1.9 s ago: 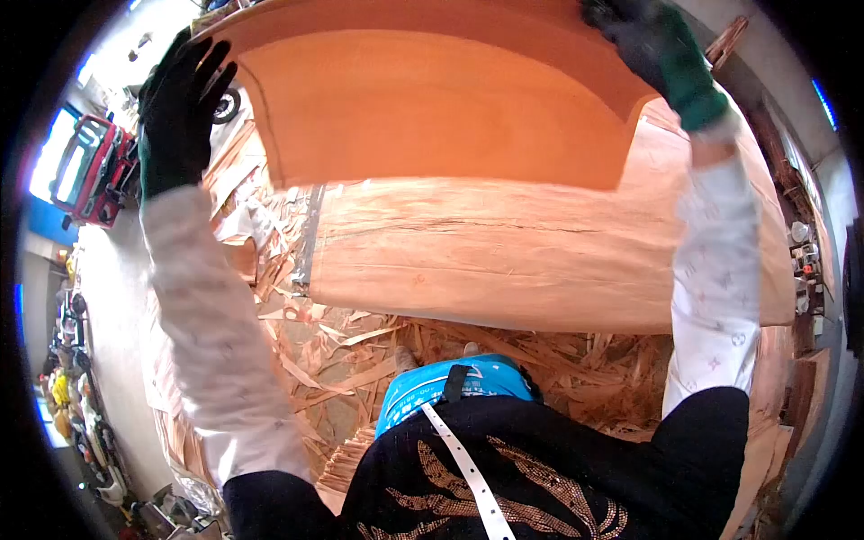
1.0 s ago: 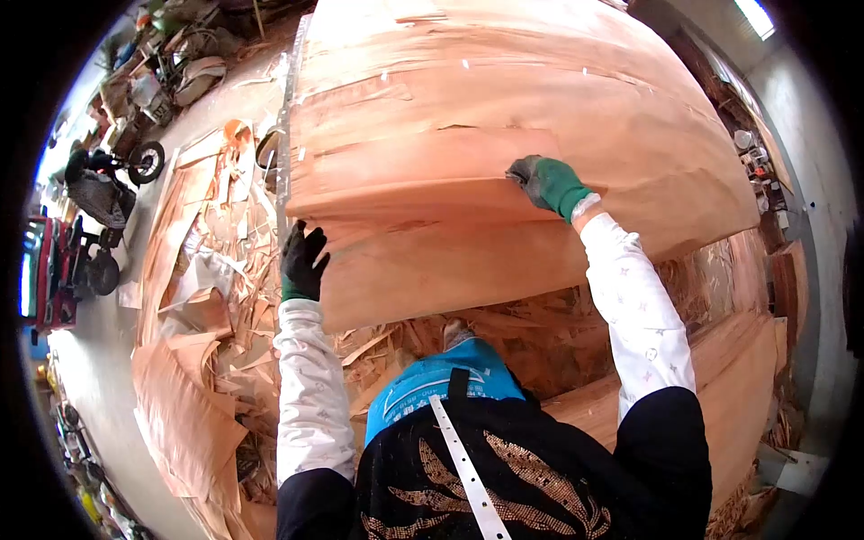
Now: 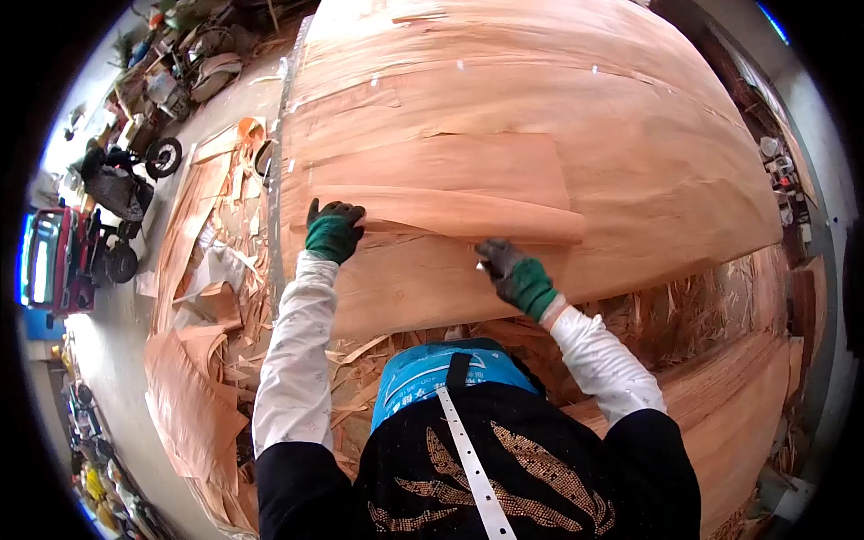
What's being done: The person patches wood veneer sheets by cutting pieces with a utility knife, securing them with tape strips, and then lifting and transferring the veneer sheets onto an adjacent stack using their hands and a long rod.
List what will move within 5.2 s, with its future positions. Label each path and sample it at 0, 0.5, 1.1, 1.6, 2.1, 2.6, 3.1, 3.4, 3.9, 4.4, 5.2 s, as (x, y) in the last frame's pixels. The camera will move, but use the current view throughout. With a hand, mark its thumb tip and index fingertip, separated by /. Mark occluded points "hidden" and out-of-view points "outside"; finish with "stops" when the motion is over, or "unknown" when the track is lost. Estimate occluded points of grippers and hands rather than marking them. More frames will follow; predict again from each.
thin orange veneer sheet: (439, 196) (443, 191) (478, 212) (484, 195) (411, 274) (421, 280) (432, 245) (431, 242) (424, 246) stops
utility knife: (482, 266) (522, 288) (644, 265) (649, 265) (616, 247) (585, 231) hidden hidden hidden (449, 128) (562, 155)
left hand: (360, 232)/(362, 210) (370, 255)/(367, 218) (409, 216)/(408, 210) (381, 206)/(378, 195) (248, 359)/(263, 344) (328, 221)/(325, 217) (368, 159)/(357, 154) (373, 148)/(364, 134) (414, 152)/(403, 136) stops
right hand: (488, 267)/(482, 250) (522, 257)/(518, 240) (641, 248)/(652, 228) (655, 235)/(653, 204) (642, 344)/(651, 292) (564, 231)/(571, 202) (524, 148)/(529, 128) (518, 147)/(524, 127) (456, 126)/(448, 120) (422, 139)/(418, 139) (541, 148)/(537, 147)

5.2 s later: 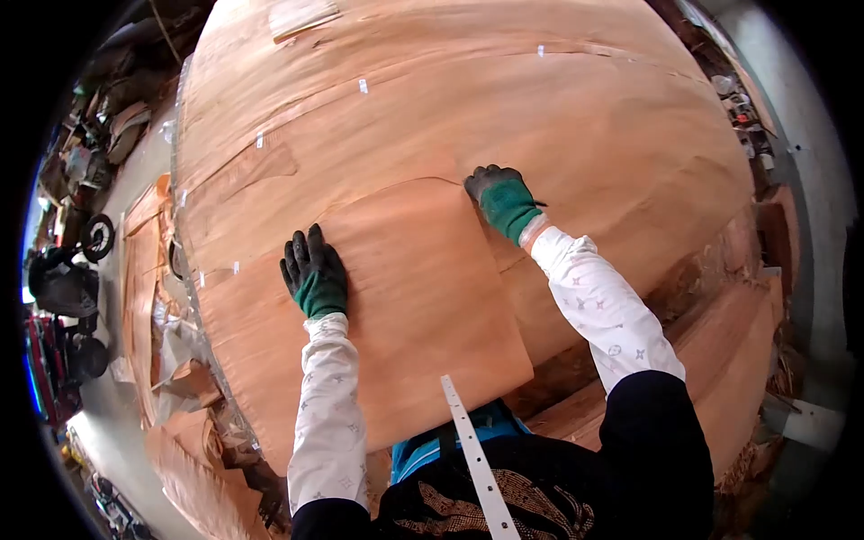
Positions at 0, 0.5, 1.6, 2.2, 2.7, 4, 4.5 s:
utility knife: (516, 197) (439, 179) hidden (485, 184) hidden (495, 162) (387, 182)
tapered triangular veneer offcut: hidden hidden (482, 93) (475, 110) stops
right hand: (487, 192)/(482, 190) (430, 161)/(428, 161) (508, 91)/(511, 86) (467, 195)/(471, 191) (455, 258)/(462, 244) (481, 167)/(486, 160) (360, 201)/(350, 201)

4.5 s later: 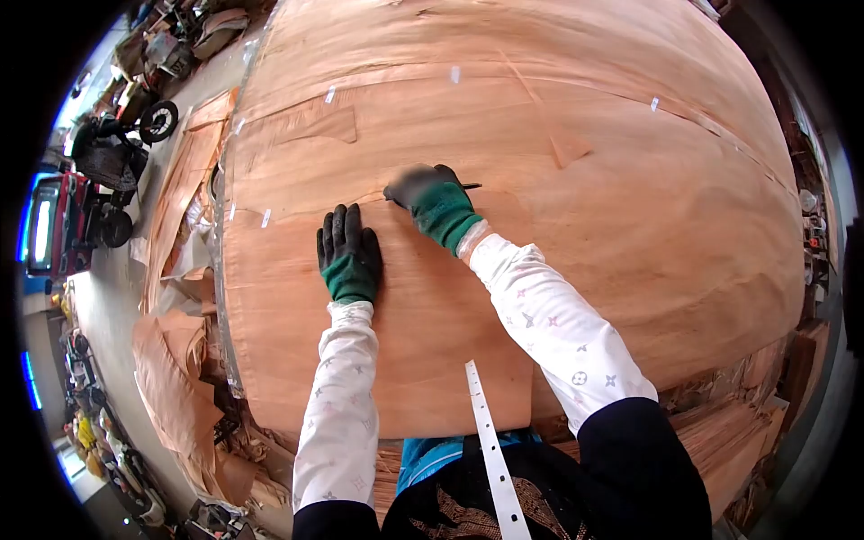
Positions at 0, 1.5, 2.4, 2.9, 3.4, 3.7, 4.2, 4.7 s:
utility knife: (445, 188) (510, 230) (467, 238) (472, 239) (461, 219) (498, 231) (558, 254) (524, 238)
short white perforated tape strip: hidden hidden (430, 405) (389, 256) (328, 270) (464, 252) (431, 285) hidden
left hand: (367, 229)/(354, 207) (369, 232)/(355, 209) (418, 475)/(429, 446) (393, 224)/(390, 200) (316, 229)/(316, 234) (482, 230)/(482, 221) (448, 216)/(442, 218) outside
right hand: (410, 198)/(400, 193) (506, 195)/(503, 185) (418, 236)/(420, 220) (418, 237)/(415, 205) (415, 218)/(411, 206) (547, 211)/(539, 184) (516, 237)/(512, 214) (502, 246)/(505, 211)

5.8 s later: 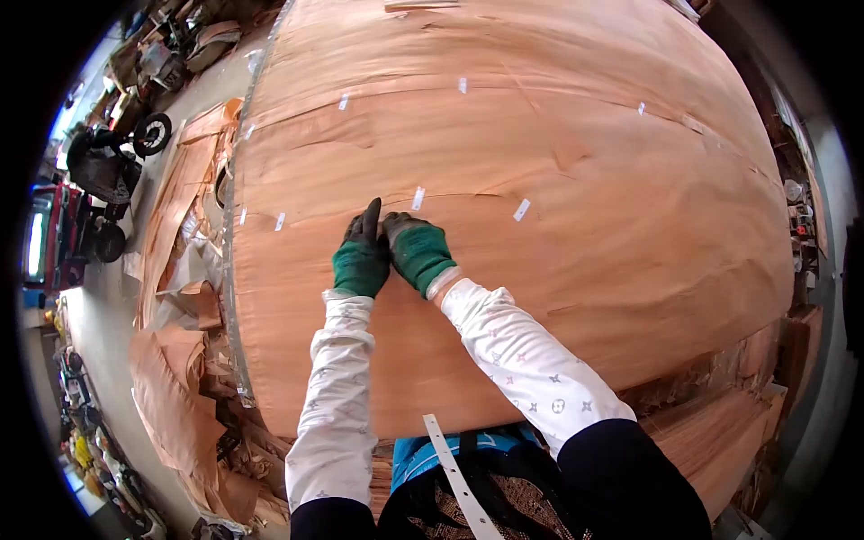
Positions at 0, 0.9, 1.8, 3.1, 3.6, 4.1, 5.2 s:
thin orange veneer sheet: (391, 324) (400, 324) (365, 356) stops
utility knife: hidden hidden hidden (583, 238) (569, 225) (587, 227) (503, 274)
white perforated tape strip: hidden hidden (547, 338) (523, 283) (541, 244) (536, 250) (407, 247)
left hand: (385, 240)/(375, 201) (414, 248)/(398, 211) (551, 321)/(542, 311) (543, 236)/(527, 212) (548, 267)/(537, 261) (549, 270)/(542, 273) (400, 249)/(398, 248)
right hand: (394, 236)/(394, 230) (572, 203)/(560, 198) (595, 313)/(581, 305) (550, 237)/(535, 217) (566, 226)/(543, 203) (555, 241)/(534, 230) (458, 263)/(451, 242)

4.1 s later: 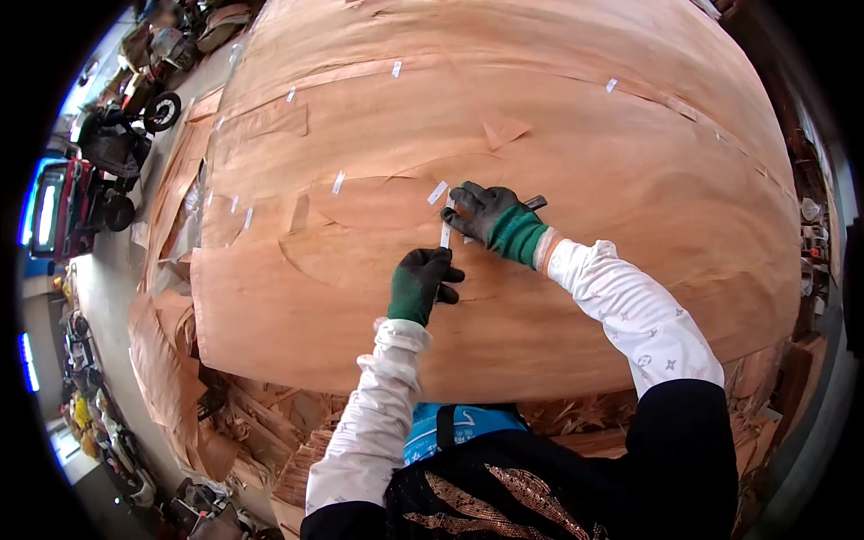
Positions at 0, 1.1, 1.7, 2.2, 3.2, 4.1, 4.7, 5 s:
thin orange veneer sheet: (304, 331) (304, 331) (304, 331) (304, 331) (266, 316) (255, 343) (262, 356) (311, 330)
utility knife: (513, 212) (396, 257) (368, 256) (348, 231) hidden (306, 418) (307, 394) (338, 380)
white perforated tape strip: (445, 235) (326, 227) (290, 199) (297, 197) (311, 195) stops
left hand: (448, 256)/(446, 259) (312, 230)/(318, 229) (273, 210)/(280, 205) (290, 209)/(293, 208) outside (183, 335)/(184, 323) (194, 370)/(194, 364) (217, 335)/(215, 334)
right hand: (474, 226)/(449, 214) (356, 245)/(350, 225) (333, 246)/(325, 228) (313, 215)/(308, 200) (315, 287)/(314, 276) (308, 407)/(291, 398) (312, 385)/(294, 372) (344, 311)/(339, 296)

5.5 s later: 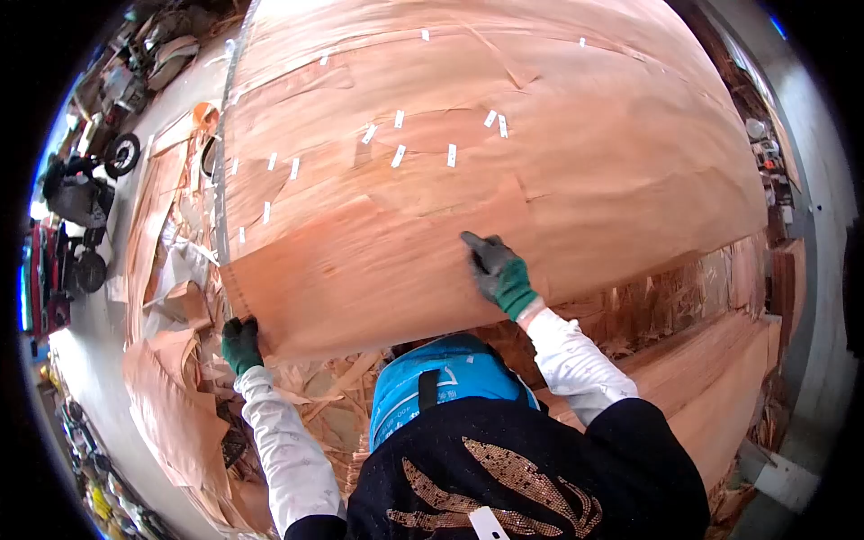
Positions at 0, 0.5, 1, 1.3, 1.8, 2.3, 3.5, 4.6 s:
thin orange veneer sheet: (385, 277) (362, 295) (356, 296) (352, 295) (378, 285) (376, 280) (224, 91) (341, 180)
left hand: (250, 320)/(243, 321) (264, 346)/(259, 342) (287, 293)/(261, 279) (283, 299)/(262, 281) (271, 273)/(254, 237) (273, 266)/(259, 233) unknown
right hand: (476, 259)/(466, 235) (485, 253)/(477, 233) (478, 253)/(472, 237) (474, 260)/(471, 241) (480, 258)/(476, 238) (480, 256)/(474, 236) outside (464, 228)/(447, 205)

